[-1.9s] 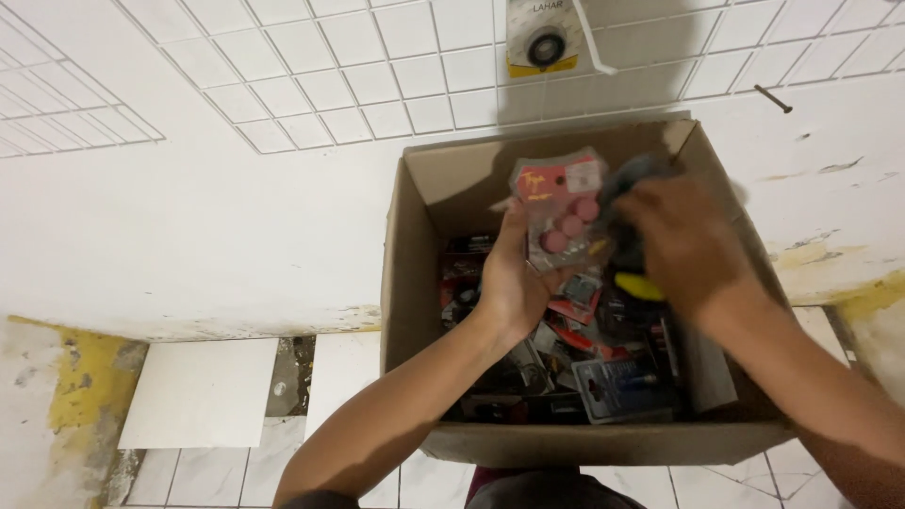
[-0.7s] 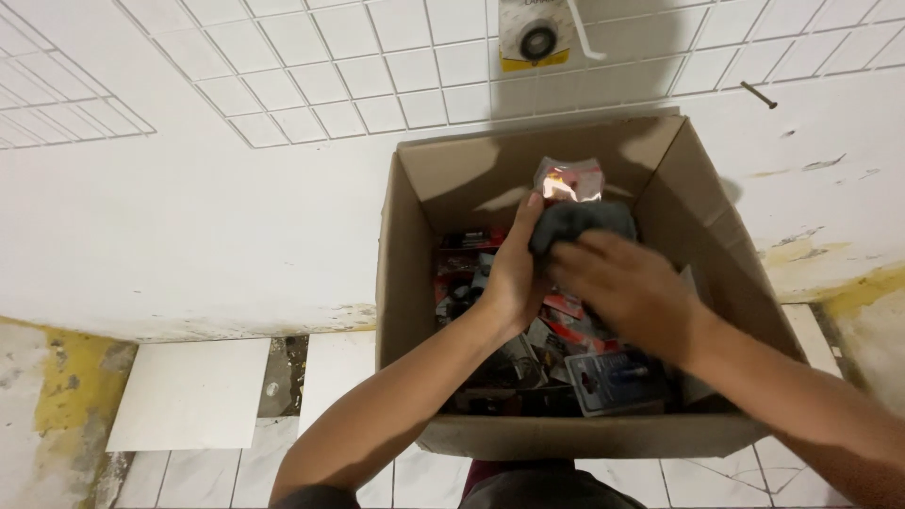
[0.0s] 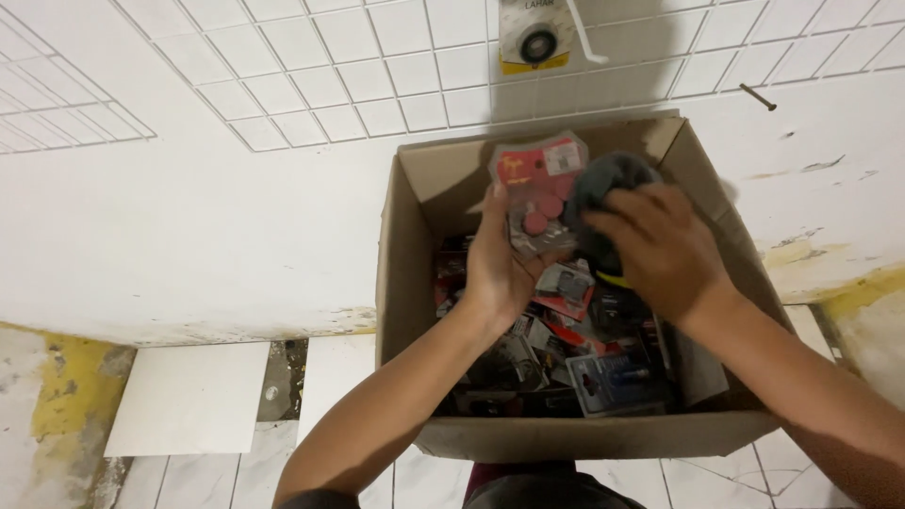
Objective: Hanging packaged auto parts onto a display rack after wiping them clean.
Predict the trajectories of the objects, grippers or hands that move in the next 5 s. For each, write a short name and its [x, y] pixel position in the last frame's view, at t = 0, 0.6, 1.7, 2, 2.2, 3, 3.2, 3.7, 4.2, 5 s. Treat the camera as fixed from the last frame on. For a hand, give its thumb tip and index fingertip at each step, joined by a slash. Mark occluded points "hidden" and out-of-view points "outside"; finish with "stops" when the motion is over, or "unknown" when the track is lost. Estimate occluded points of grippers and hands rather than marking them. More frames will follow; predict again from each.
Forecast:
red and clear blister pack with pink caps: [542, 195] [543, 186] [551, 194] [555, 182] [568, 198] [571, 179] [579, 174] [563, 250] [586, 235] [581, 234]
gray and yellow cleaning cloth: [605, 209] [595, 219] [612, 208] [588, 230] [633, 208] [612, 192] [628, 186] [613, 202] [639, 174] [634, 175]
left hand: [493, 180]/[519, 182] [499, 179]/[493, 178] [503, 185]/[506, 181] [511, 177]/[506, 176] [525, 188]/[553, 176] [541, 186]/[584, 180] [568, 179]/[571, 168] [541, 200]/[568, 192] [552, 209]/[582, 212] [567, 219]/[581, 211]
right hand: [602, 230]/[582, 214] [585, 261]/[559, 241] [620, 223]/[590, 208] [585, 277]/[560, 262] [653, 209]/[628, 187] [601, 241]/[580, 227] [602, 232]/[580, 220] [577, 256]/[560, 244] [639, 183]/[609, 171] [614, 238]/[589, 192]

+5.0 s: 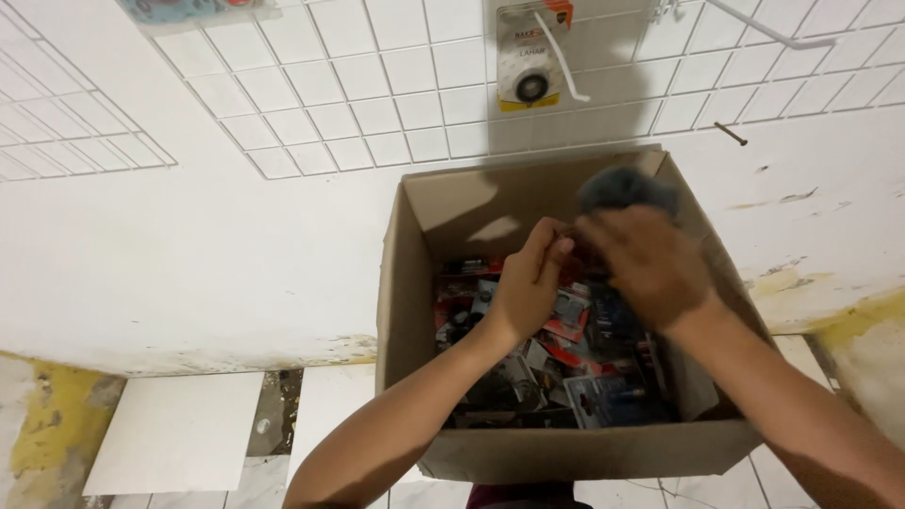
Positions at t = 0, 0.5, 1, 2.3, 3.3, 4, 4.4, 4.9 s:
red and clear blister pack with pink caps: [577, 254] [557, 244] [537, 224] [552, 252] [532, 220] [563, 208] [545, 199] [532, 190]
gray and yellow cleaning cloth: [625, 202] [620, 255] [598, 271] [625, 263] [590, 278] [606, 269] [591, 273] [575, 276]
left hand: [564, 241]/[577, 234] [526, 223]/[545, 224] [491, 196]/[519, 214] [554, 208]/[539, 199] [505, 186]/[516, 199] [542, 223]/[524, 202] [525, 218]/[510, 195] [513, 213]/[504, 203]
right hand: [607, 261]/[584, 217] [610, 220]/[614, 202] [588, 236]/[600, 222] [613, 228]/[610, 206] [591, 231]/[598, 221] [611, 221]/[629, 205] [589, 231]/[605, 217] [577, 239]/[593, 225]

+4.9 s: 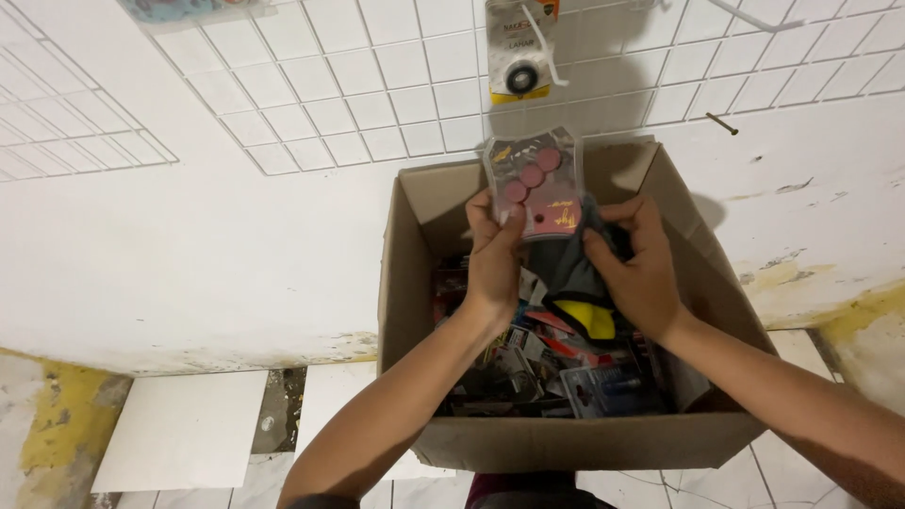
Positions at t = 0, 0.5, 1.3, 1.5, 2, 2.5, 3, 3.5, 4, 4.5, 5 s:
red and clear blister pack with pink caps: [534, 185] [533, 218] [547, 209] [530, 233] [546, 220] [542, 254] [538, 281] [549, 239] [540, 231] [540, 250] [541, 242]
gray and yellow cleaning cloth: [577, 271] [601, 263] [594, 285] [565, 271] [558, 265] [570, 248] [569, 253] [546, 300] [561, 271] [587, 239] [574, 263]
left hand: [516, 208]/[506, 198] [513, 189]/[501, 200] [510, 195]/[485, 200] [491, 185]/[510, 189] [491, 168]/[562, 189] [530, 190]/[566, 211] [546, 196]/[579, 227] [519, 168]/[575, 211] [518, 167]/[561, 199] [525, 185]/[561, 199] [524, 189]/[561, 200]
right hand: [579, 234]/[596, 221] [596, 227]/[612, 210] [571, 261]/[593, 243] [573, 306]/[551, 276] [557, 299]/[533, 278] [574, 257]/[557, 242] [570, 260]/[553, 240] [543, 323]/[527, 302] [564, 286]/[555, 267] [585, 246]/[575, 230] [571, 274]/[566, 257]

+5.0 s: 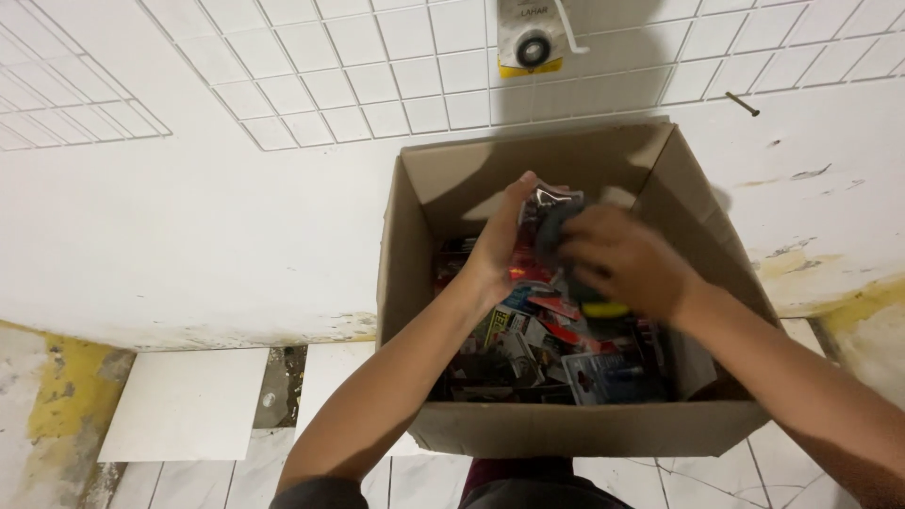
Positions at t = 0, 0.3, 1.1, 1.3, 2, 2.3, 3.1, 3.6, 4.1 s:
red and clear blister pack with pink caps: [539, 233] [541, 248] [529, 273] [558, 222] [541, 267] [551, 218] [532, 251] [533, 244] [551, 232]
gray and yellow cleaning cloth: [573, 254] [584, 239] [560, 247] [548, 270] [575, 235] [546, 266] [561, 253] [580, 239] [536, 297]
left hand: [522, 178]/[560, 191] [537, 182]/[565, 196] [535, 192]/[572, 211] [534, 185]/[574, 203] [539, 188]/[575, 206] [524, 176]/[568, 204] [525, 185]/[559, 202] [526, 179]/[560, 195] [536, 189]/[565, 205]
right hand: [569, 266]/[564, 249] [579, 240]/[572, 216] [558, 270]/[550, 244] [558, 286]/[533, 273] [568, 239]/[562, 215] [556, 281]/[538, 274] [564, 254]/[555, 253] [574, 242]/[573, 218] [524, 321]/[511, 301]

